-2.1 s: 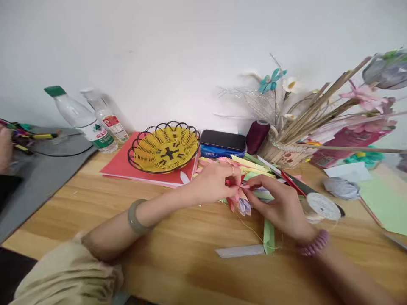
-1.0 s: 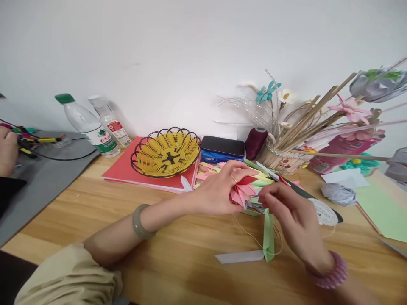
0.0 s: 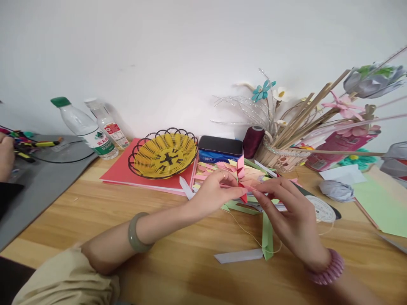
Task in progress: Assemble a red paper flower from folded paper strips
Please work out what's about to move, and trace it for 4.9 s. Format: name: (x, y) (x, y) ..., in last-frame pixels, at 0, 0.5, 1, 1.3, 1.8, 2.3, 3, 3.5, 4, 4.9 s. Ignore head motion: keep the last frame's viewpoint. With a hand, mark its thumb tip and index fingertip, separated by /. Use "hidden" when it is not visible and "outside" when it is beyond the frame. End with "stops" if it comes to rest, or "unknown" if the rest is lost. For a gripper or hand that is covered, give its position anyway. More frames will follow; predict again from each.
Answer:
pink and red paper flower: (245, 180) (245, 177) (244, 186) (245, 187) (246, 190) (244, 187) (239, 191) (238, 197) (242, 210) (239, 210)
left hand: (248, 189)/(238, 191) (238, 185)/(244, 184) (245, 193)/(247, 190) (240, 191)/(242, 191) (241, 189)/(240, 189) (238, 182)/(233, 181) (237, 177)/(246, 174) (242, 193)/(243, 181) (245, 202)/(246, 199) (242, 197)/(239, 198)
right hand: (256, 194)/(252, 193) (256, 190)/(252, 187) (253, 188)/(250, 192) (252, 187)/(249, 192) (254, 186)/(252, 192) (267, 180)/(265, 183) (256, 204)/(248, 197) (256, 194)/(253, 187) (247, 199)/(243, 190) (244, 198)/(243, 192)

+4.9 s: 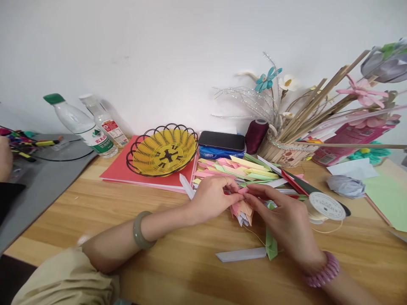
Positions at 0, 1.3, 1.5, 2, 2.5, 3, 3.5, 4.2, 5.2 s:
pink and red paper flower: (242, 208) (240, 211) (240, 213) (243, 211) (243, 214) (242, 211) (242, 209) (239, 200) (238, 194)
left hand: (245, 195)/(242, 196) (237, 202)/(238, 198) (236, 202)/(237, 200) (236, 200)/(238, 201) (241, 204)/(240, 204) (245, 203)/(241, 202) (237, 197)/(238, 200) (241, 186)/(240, 188) (235, 175)/(233, 177)
right hand: (247, 195)/(245, 189) (245, 199)/(244, 203) (246, 202)/(241, 200) (247, 199)/(243, 197) (249, 202)/(246, 207) (250, 202)/(247, 205) (249, 200)/(248, 204) (252, 207)/(244, 201) (257, 204)/(244, 200)

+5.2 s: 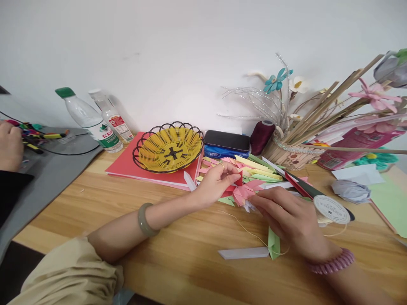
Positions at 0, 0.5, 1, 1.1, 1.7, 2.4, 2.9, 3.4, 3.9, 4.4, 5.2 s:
pink and red paper flower: (243, 193) (248, 191) (251, 204) (252, 205) (251, 203) (254, 201) (251, 204) (252, 219) (249, 222) (250, 221) (251, 225)
left hand: (241, 175)/(237, 177) (243, 169)/(238, 171) (256, 197)/(251, 191) (256, 196)/(253, 192) (255, 196)/(256, 193) (251, 203)/(253, 201) (251, 203)/(247, 207) (258, 209)/(249, 201) (259, 206)/(248, 201) (254, 195)/(249, 200) (250, 215)/(247, 208)
right hand: (261, 204)/(249, 200) (266, 185)/(255, 176) (256, 193)/(252, 189) (257, 194)/(252, 186) (262, 200)/(256, 193) (267, 206)/(257, 201) (262, 208)/(255, 206) (254, 209)/(257, 207) (251, 209)/(255, 214) (251, 208)/(251, 209) (249, 209)/(250, 211)

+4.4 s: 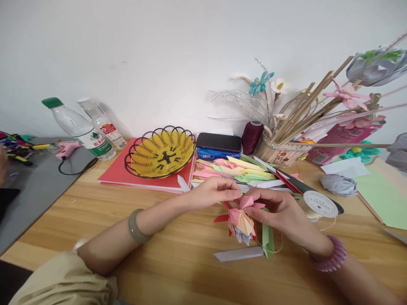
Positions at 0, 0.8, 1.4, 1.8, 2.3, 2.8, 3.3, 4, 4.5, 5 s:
pink and red paper flower: (242, 220) (243, 224) (244, 223) (240, 217) (241, 213) (240, 213) (240, 212) (240, 212) (242, 205) (239, 189)
left hand: (244, 195)/(240, 200) (242, 215)/(239, 208) (244, 213)/(238, 202) (241, 206)/(236, 200) (244, 200)/(235, 200) (248, 198)/(233, 198) (245, 199)/(236, 198) (239, 201)/(242, 198) (240, 187)/(243, 181) (237, 183)/(242, 183)
right hand: (243, 208)/(243, 209) (240, 209)/(242, 211) (240, 208)/(244, 209) (240, 205)/(241, 206) (244, 201)/(245, 204) (242, 200)/(242, 203) (242, 199)/(242, 202) (244, 198)/(243, 203) (253, 196)/(247, 194) (257, 193)/(260, 200)

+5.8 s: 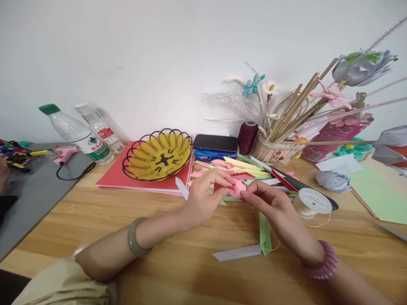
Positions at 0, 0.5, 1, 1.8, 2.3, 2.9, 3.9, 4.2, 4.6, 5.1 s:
pink and red paper flower: (237, 187) (233, 181) (241, 200) (256, 231) (238, 203) (237, 210) (235, 212) (233, 215) stops
left hand: (231, 187)/(230, 190) (228, 171)/(220, 171) (235, 189)/(233, 185) (260, 239)/(257, 224) (239, 193)/(235, 192) (237, 201)/(239, 199) (236, 202)/(233, 196) (235, 204)/(231, 198) (234, 206)/(233, 201) (234, 203)/(228, 200)
right hand: (242, 191)/(246, 201) (259, 181)/(256, 186) (245, 186)/(242, 188) (250, 181)/(246, 180) (242, 188)/(238, 185) (238, 195)/(234, 189) (236, 197)/(241, 194) (235, 202)/(241, 202) (233, 202)/(241, 205) (233, 203)/(235, 207)

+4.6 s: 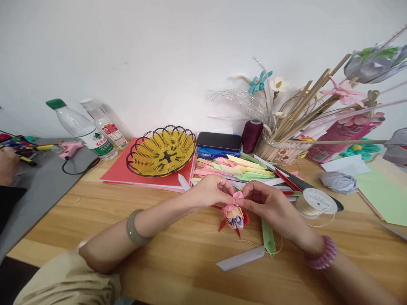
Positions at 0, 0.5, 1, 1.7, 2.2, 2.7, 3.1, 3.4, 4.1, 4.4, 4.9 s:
pink and red paper flower: (234, 213) (234, 214) (234, 208) (234, 208) (235, 210) (231, 216) (231, 217) (233, 220) (243, 202) (245, 197) (239, 181)
left hand: (238, 204)/(236, 199) (238, 201)/(232, 198) (240, 193)/(235, 191) (239, 193)/(237, 193) (242, 196)/(239, 197) (238, 204)/(228, 207) (232, 205)/(233, 203) (227, 207)/(234, 207) (242, 194)/(249, 187) (237, 190)/(240, 198) (234, 188)/(236, 194)
right hand: (237, 200)/(244, 203) (237, 201)/(238, 205) (243, 196)/(240, 200) (242, 203)/(239, 207) (241, 202)/(240, 211) (236, 205)/(239, 216) (235, 208)/(240, 221) (237, 208)/(242, 220) (258, 200)/(245, 194) (259, 195)/(248, 188) (246, 190)/(246, 196)

